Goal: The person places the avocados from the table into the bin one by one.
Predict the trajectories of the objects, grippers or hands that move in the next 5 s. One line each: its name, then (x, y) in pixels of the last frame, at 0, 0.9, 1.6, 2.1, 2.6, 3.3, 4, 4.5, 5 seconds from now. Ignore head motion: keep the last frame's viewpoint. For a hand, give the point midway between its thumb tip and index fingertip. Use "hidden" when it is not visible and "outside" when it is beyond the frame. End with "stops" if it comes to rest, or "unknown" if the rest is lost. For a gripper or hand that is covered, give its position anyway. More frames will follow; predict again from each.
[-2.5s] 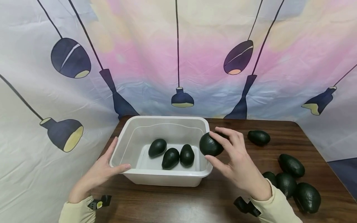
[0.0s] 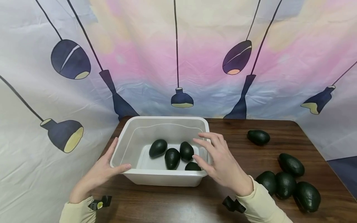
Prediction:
dark green avocado: (266, 183) (266, 183) (266, 183) (264, 184) (263, 184) (262, 183) (262, 167) (253, 149) (240, 140)
right hand: (190, 149) (248, 153) (260, 167) (255, 178) (255, 182) (252, 181) (252, 163) (246, 146) (233, 140)

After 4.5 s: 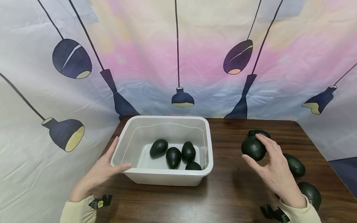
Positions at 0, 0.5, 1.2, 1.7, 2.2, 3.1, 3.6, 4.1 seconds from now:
dark green avocado: (253, 149) (241, 141) (221, 142) (203, 144) (193, 149) (189, 150) (177, 166) (177, 166)
right hand: (247, 146) (234, 140) (213, 142) (196, 146) (186, 150) (181, 151) (187, 149) (201, 147)

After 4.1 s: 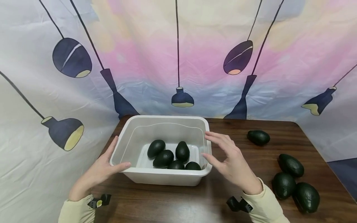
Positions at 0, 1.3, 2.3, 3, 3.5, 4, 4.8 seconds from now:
dark green avocado: (291, 165) (291, 165) (288, 163) (290, 161) (291, 152) (280, 140) (226, 134)
right hand: (200, 147) (280, 142) (278, 154) (282, 156) (283, 148) (270, 135) (214, 130)

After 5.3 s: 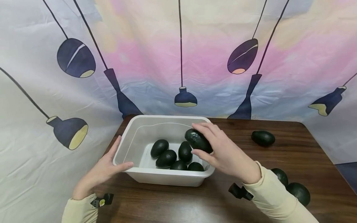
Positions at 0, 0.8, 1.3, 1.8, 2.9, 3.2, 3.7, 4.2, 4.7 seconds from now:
dark green avocado: (199, 141) (184, 165) stops
dark green avocado: (298, 194) (298, 194) (298, 194) (298, 194) (298, 194) (298, 194) (296, 198) (305, 192) (306, 178)
right hand: (188, 138) (176, 145) (193, 142) (230, 142) (286, 172) (288, 176) (289, 188) (298, 181) (299, 166)

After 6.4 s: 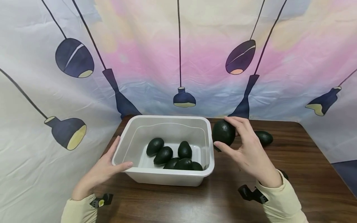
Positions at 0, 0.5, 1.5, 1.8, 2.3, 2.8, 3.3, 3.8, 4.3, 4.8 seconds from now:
dark green avocado: (224, 134) (208, 132) (190, 149) (194, 147) stops
dark green avocado: (283, 176) (283, 176) (283, 176) (283, 176) (283, 176) (283, 176) (273, 177) (273, 177) (274, 176) (275, 165)
right hand: (216, 132) (201, 130) (185, 133) (202, 129) (249, 135) (268, 164) (267, 172) (268, 173) (269, 171) (270, 160)

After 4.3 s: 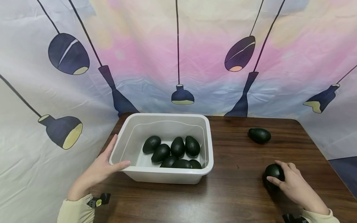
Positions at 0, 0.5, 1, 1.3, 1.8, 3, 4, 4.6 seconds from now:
dark green avocado: (274, 177) (276, 166) (267, 150) (256, 140) (234, 133) (194, 135) (188, 138) (186, 142)
right hand: (267, 169) (268, 158) (260, 144) (251, 137) (228, 133) (188, 135) (180, 140) (184, 138)

